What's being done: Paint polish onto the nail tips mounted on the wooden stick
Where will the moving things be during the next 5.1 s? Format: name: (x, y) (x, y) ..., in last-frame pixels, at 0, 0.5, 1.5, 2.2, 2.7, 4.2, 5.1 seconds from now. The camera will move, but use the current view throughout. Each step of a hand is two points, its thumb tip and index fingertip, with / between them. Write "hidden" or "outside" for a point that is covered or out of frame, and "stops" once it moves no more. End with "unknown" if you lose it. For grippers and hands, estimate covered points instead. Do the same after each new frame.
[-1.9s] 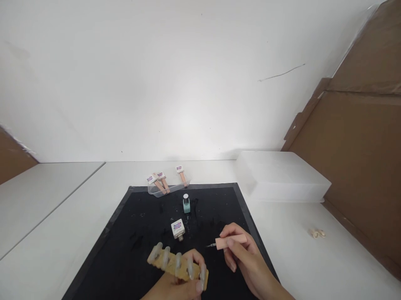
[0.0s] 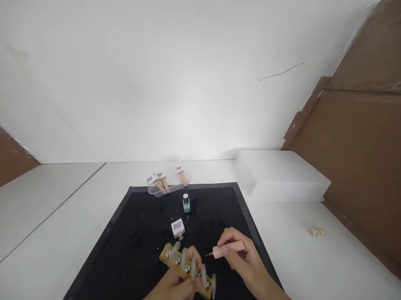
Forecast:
wooden stick with mounted nail tips: (187, 270) (188, 269) (191, 275) (190, 272) (191, 273) (178, 262) (178, 255)
pink-handled nail polish brush: (226, 249) (224, 250) (224, 251) (228, 265) (224, 263) (212, 235) (213, 244)
left hand: (203, 276)/(199, 273) (203, 274)/(199, 270) (208, 289)/(202, 281) (206, 282)/(201, 275) (205, 288)/(201, 278) (192, 266)/(188, 262) (192, 258)/(189, 257)
right hand: (220, 246)/(219, 253) (216, 245)/(217, 254) (218, 244)/(218, 256) (221, 253)/(218, 263) (220, 254)/(218, 264) (209, 226)/(208, 236) (211, 235)/(208, 246)

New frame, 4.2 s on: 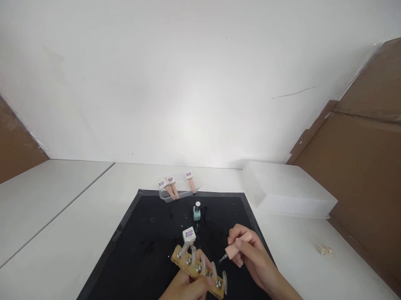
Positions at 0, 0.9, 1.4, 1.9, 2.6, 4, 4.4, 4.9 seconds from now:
wooden stick with mounted nail tips: (199, 272) (199, 264) (201, 269) (202, 270) (210, 270) (214, 278) (215, 281) (216, 283)
pink-handled nail polish brush: (236, 247) (237, 256) (238, 244) (235, 255) (238, 244) (241, 250) (238, 254) (238, 258)
left hand: (214, 277)/(208, 272) (214, 268)/(208, 266) (215, 274)/(211, 272) (216, 278)/(213, 273) (215, 269)/(212, 266) (222, 277)/(212, 274) (224, 286)/(213, 283) (225, 286)/(215, 283)
right hand: (234, 237)/(231, 247) (236, 246)/(229, 257) (237, 234)/(232, 245) (231, 242)/(229, 255) (235, 234)/(233, 246) (238, 239)/(235, 253) (233, 242)/(236, 266) (232, 245)/(236, 267)

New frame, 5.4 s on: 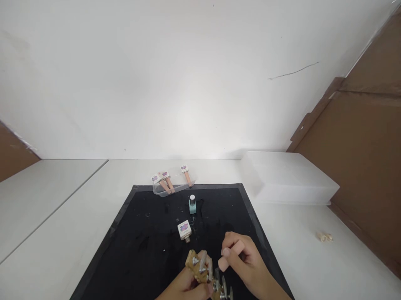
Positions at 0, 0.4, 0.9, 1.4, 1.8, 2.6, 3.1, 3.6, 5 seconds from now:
wooden stick with mounted nail tips: (207, 279) (205, 274) (202, 273) (200, 273) (199, 273) (206, 265) (208, 274) (207, 275) hidden
pink-handled nail polish brush: (230, 257) (231, 263) (230, 260) (232, 255) (231, 251) (234, 240) (231, 258) (232, 259) (231, 245)
left hand: (216, 282)/(207, 278) (212, 276)/(204, 270) (206, 278)/(206, 267) (200, 278)/(200, 270) (202, 279)/(202, 271) (202, 252)/(207, 251) (207, 261)/(210, 267) (208, 261)/(211, 268) unknown
right hand: (221, 244)/(226, 263) (224, 249)/(226, 270) (230, 253)/(218, 264) (229, 247)/(220, 260) (228, 243)/(221, 256) (232, 229)/(226, 246) (224, 247)/(222, 266) (224, 244)/(223, 264) (227, 233)/(229, 255)

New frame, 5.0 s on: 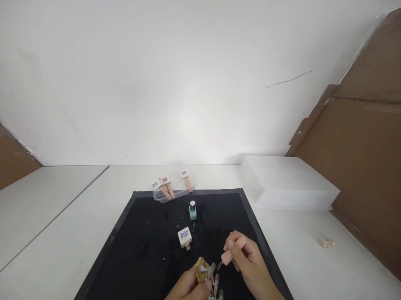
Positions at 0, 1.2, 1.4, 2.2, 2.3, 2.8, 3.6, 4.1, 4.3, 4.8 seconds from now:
pink-handled nail polish brush: (232, 252) (230, 260) (230, 267) (234, 252) (232, 252) (225, 263) (227, 262) (223, 272) (226, 271) (234, 264)
right hand: (228, 239)/(230, 263) (230, 245)/(223, 261) (227, 251)/(221, 268) (230, 237)/(226, 249) (230, 239)/(225, 249) (227, 261)/(220, 261) (225, 258)/(222, 266) (225, 278)/(219, 277) (223, 274)/(222, 277) (236, 265)/(231, 268)

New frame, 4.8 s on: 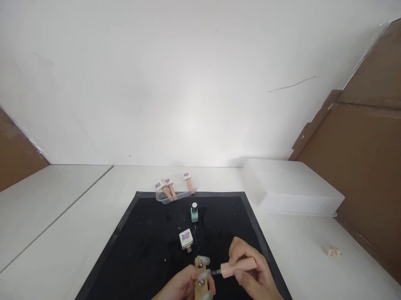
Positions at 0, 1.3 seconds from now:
left hand: (205, 269)/(212, 295) (207, 266)/(212, 286)
right hand: (237, 268)/(232, 271) (225, 258)/(228, 269)

